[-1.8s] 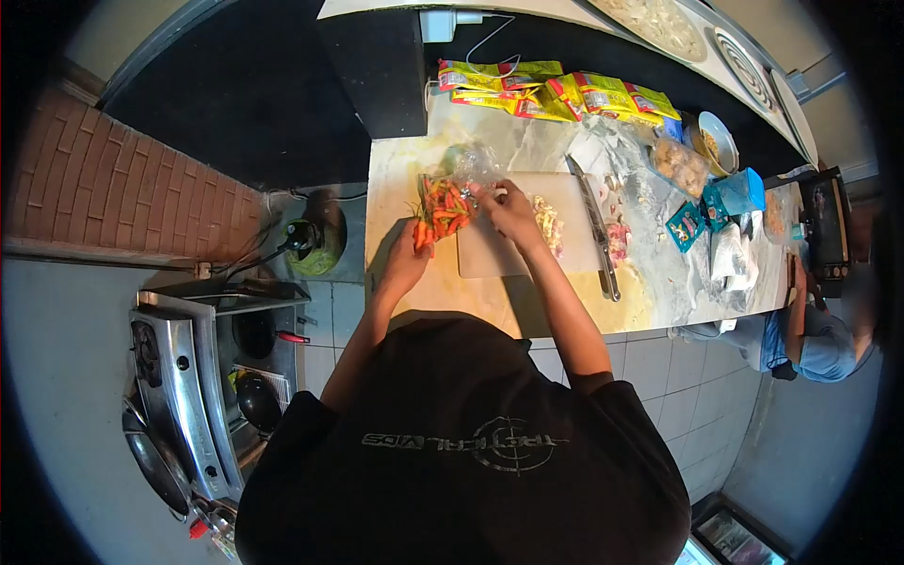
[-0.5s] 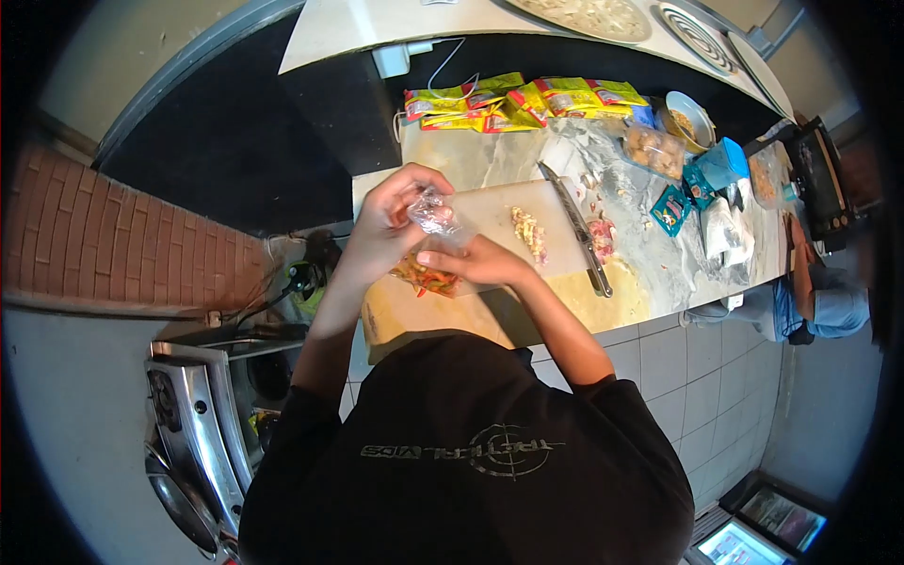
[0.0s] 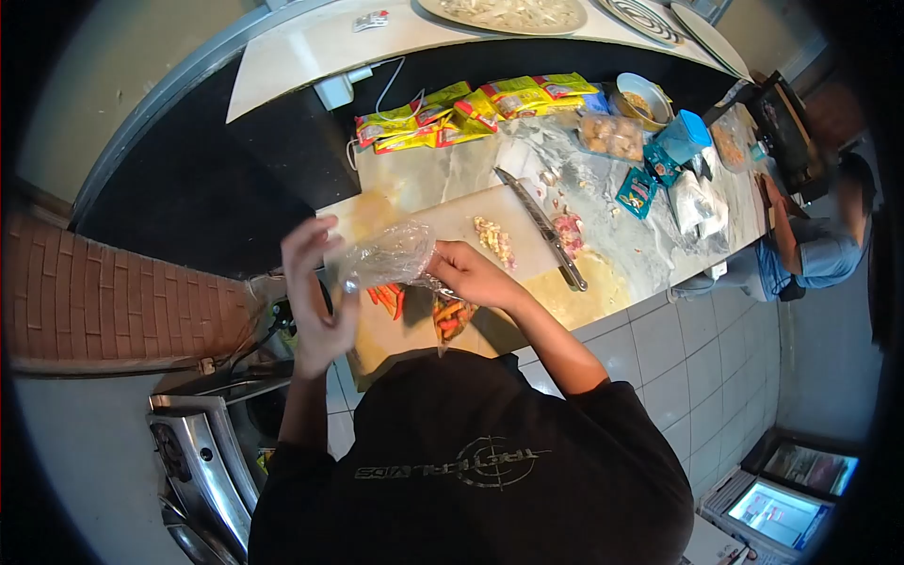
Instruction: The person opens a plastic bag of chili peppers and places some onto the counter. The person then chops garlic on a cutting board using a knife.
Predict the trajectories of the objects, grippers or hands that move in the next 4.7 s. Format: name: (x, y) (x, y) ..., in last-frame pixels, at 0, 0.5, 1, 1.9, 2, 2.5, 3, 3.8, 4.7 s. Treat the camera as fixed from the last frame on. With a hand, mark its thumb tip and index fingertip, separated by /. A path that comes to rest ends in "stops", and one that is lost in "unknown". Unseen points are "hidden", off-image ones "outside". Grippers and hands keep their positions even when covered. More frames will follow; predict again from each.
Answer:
clear plastic bag of chili peppers: (441, 294) (466, 328) (471, 282) (538, 231) (540, 227) (472, 322) (443, 303) (485, 284) (484, 311)
left hand: (356, 275)/(333, 236) (423, 300)/(451, 271) (432, 282)/(435, 246) (497, 301)/(487, 320) (504, 304)/(497, 322) (450, 256)/(459, 235) (413, 297)/(430, 277) (474, 291)/(489, 284) (478, 270)/(492, 274)
right hand: (418, 255)/(419, 271) (451, 298)/(455, 297) (489, 297)/(485, 296) (551, 264)/(546, 241) (546, 253)/(545, 231) (520, 301)/(513, 290) (459, 320)/(462, 298) (495, 308)/(497, 290) (506, 296)/(503, 293)

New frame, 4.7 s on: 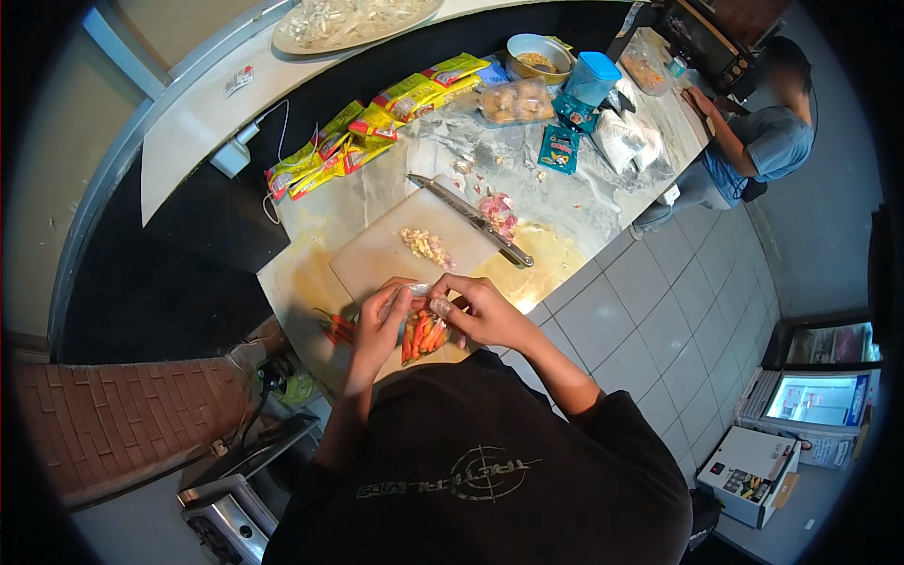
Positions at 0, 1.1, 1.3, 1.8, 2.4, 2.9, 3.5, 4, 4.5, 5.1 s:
clear plastic bag of chili peppers: (425, 325) (439, 315) (439, 282) (445, 290) (434, 266) (419, 257) (426, 284) (421, 305) (431, 305) (456, 263)
left hand: (405, 287)/(423, 285) (431, 302)/(427, 299) (433, 297)/(432, 290) (412, 270)/(403, 257) (439, 289)/(431, 279) (409, 277)/(404, 265) (415, 284)/(415, 274) (420, 290)/(418, 286) (420, 282)/(426, 275) (441, 261)/(439, 263)
right hand: (439, 304)/(437, 301) (448, 303)/(455, 293) (453, 288)/(457, 277) (458, 273)/(451, 267) (442, 273)/(436, 266) (428, 283)/(423, 278) (433, 289)/(436, 276) (440, 305)/(445, 291) (441, 277)/(441, 277) (470, 268)/(463, 253)

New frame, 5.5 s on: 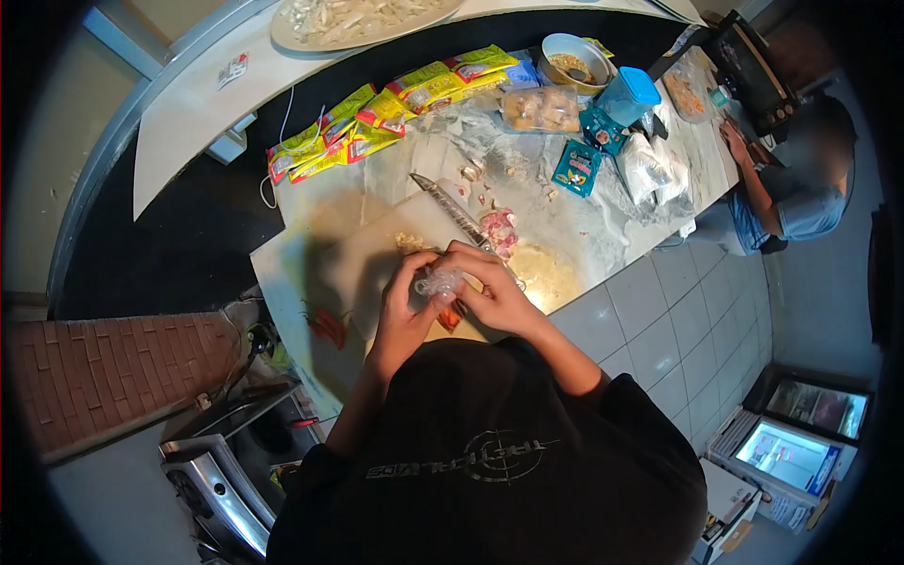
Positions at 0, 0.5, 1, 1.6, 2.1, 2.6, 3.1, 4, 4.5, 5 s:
clear plastic bag of chili peppers: (444, 294) (586, 212) (618, 178) stops
kitchen knife: (462, 219) (462, 219) (462, 219) (460, 221) (454, 227) (430, 249) (426, 260) stops
left hand: (449, 288)/(438, 259) (499, 239)/(483, 217) (388, 286)/(379, 278) (442, 306)/(407, 283) (444, 293)/(418, 274) (385, 253)/(375, 256) (370, 270)/(365, 268) (389, 227)/(373, 209) (390, 234)/(379, 214) (388, 235)/(374, 216)
right hand: (449, 279)/(441, 269) (607, 191)/(601, 186) (641, 157)/(646, 143) (479, 258)/(491, 233) (500, 251)/(504, 242) (474, 255)/(479, 240) (472, 262)/(480, 250) (463, 252)/(475, 246) (462, 261)/(478, 254) (457, 253)/(470, 245)

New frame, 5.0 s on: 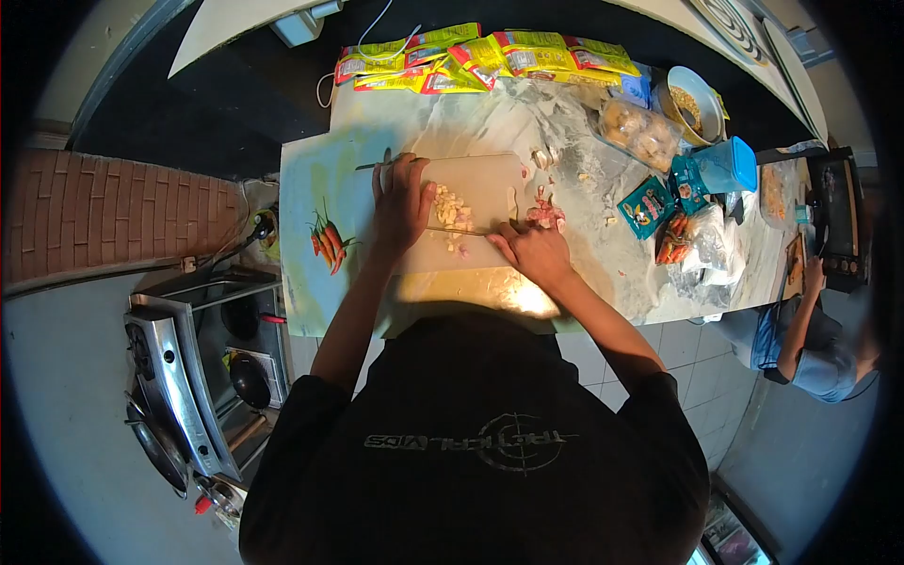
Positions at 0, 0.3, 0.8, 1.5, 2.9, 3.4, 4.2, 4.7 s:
kitchen knife: (455, 230) (457, 222) (458, 214) (454, 199) (453, 224) (448, 236) (440, 246) (451, 216)
left hand: (431, 183)/(425, 159) (424, 179)/(418, 155) (418, 177)/(411, 155) (407, 175)/(400, 154) (414, 174)/(409, 147) (423, 175)/(419, 148) (427, 178)/(425, 155) (383, 194)/(373, 172)
right hand: (492, 233)/(508, 231) (494, 213)/(512, 219) (494, 192)/(518, 211) (486, 170)/(513, 187) (488, 213)/(511, 240) (483, 243)/(502, 248) (472, 267)/(490, 269) (492, 234)/(502, 244)

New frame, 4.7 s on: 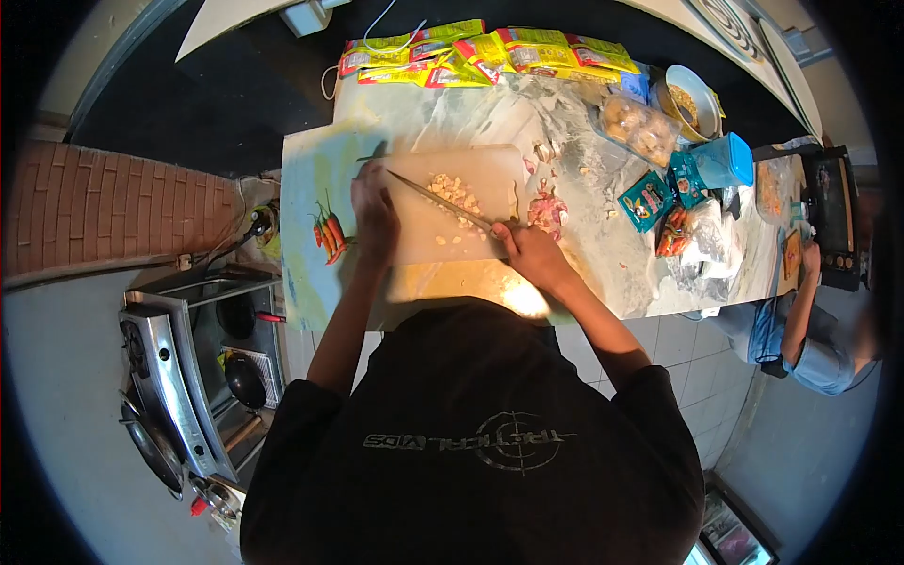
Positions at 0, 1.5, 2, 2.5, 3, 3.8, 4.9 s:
kitchen knife: (455, 208) (456, 219) (454, 200) (452, 186) (460, 214) (455, 223) (449, 229)
left hand: (387, 185)/(378, 162) (432, 155)/(419, 134) (421, 137)/(411, 120) (390, 180)/(379, 155) (394, 166)/(379, 145) (437, 137)/(429, 117) (422, 145)/(414, 128)
right hand: (497, 225)/(506, 236) (482, 225)/(506, 226) (479, 208)/(504, 211) (480, 200)/(505, 213) (490, 247)/(502, 238) (479, 250)/(496, 237) (479, 253)/(493, 238)

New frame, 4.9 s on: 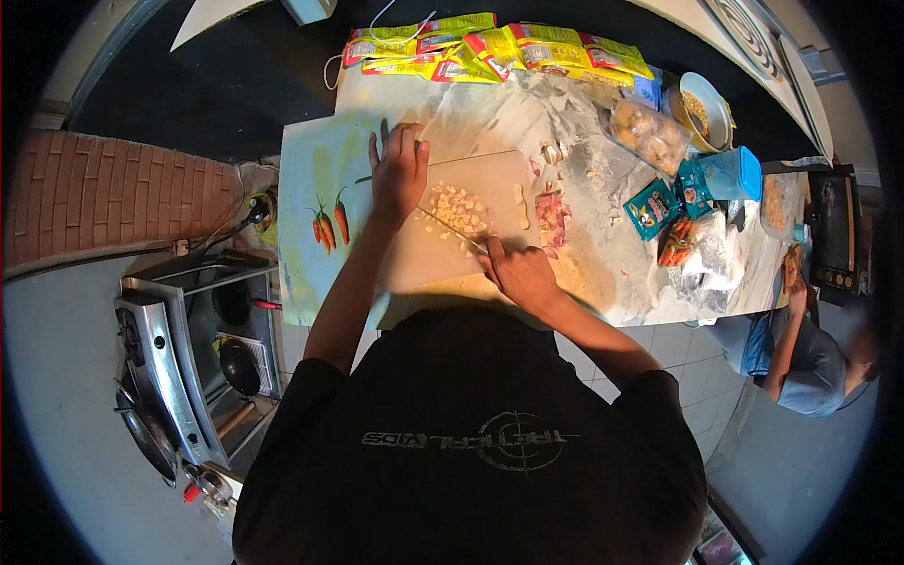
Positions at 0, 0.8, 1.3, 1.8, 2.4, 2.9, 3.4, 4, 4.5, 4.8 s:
kitchen knife: (451, 229) (460, 214) (463, 221) (458, 230) (445, 230) (443, 233) (455, 230) (470, 216) (468, 204) (468, 202)
left hand: (426, 142)/(419, 124) (442, 130)/(434, 113) (447, 136)/(441, 119) (434, 143)/(427, 126) (418, 144)/(411, 127) (414, 145)/(407, 128) (425, 143)/(421, 126) (444, 129)/(437, 111) (447, 117)/(438, 99) (449, 119)/(441, 103)
right hand: (480, 255)/(495, 241) (487, 242)/(503, 228) (490, 251)/(505, 238) (485, 255)/(497, 239) (473, 256)/(489, 243) (474, 257)/(487, 240) (488, 256)/(502, 243) (499, 245)/(514, 234) (497, 234)/(514, 225) (495, 230)/(514, 224)

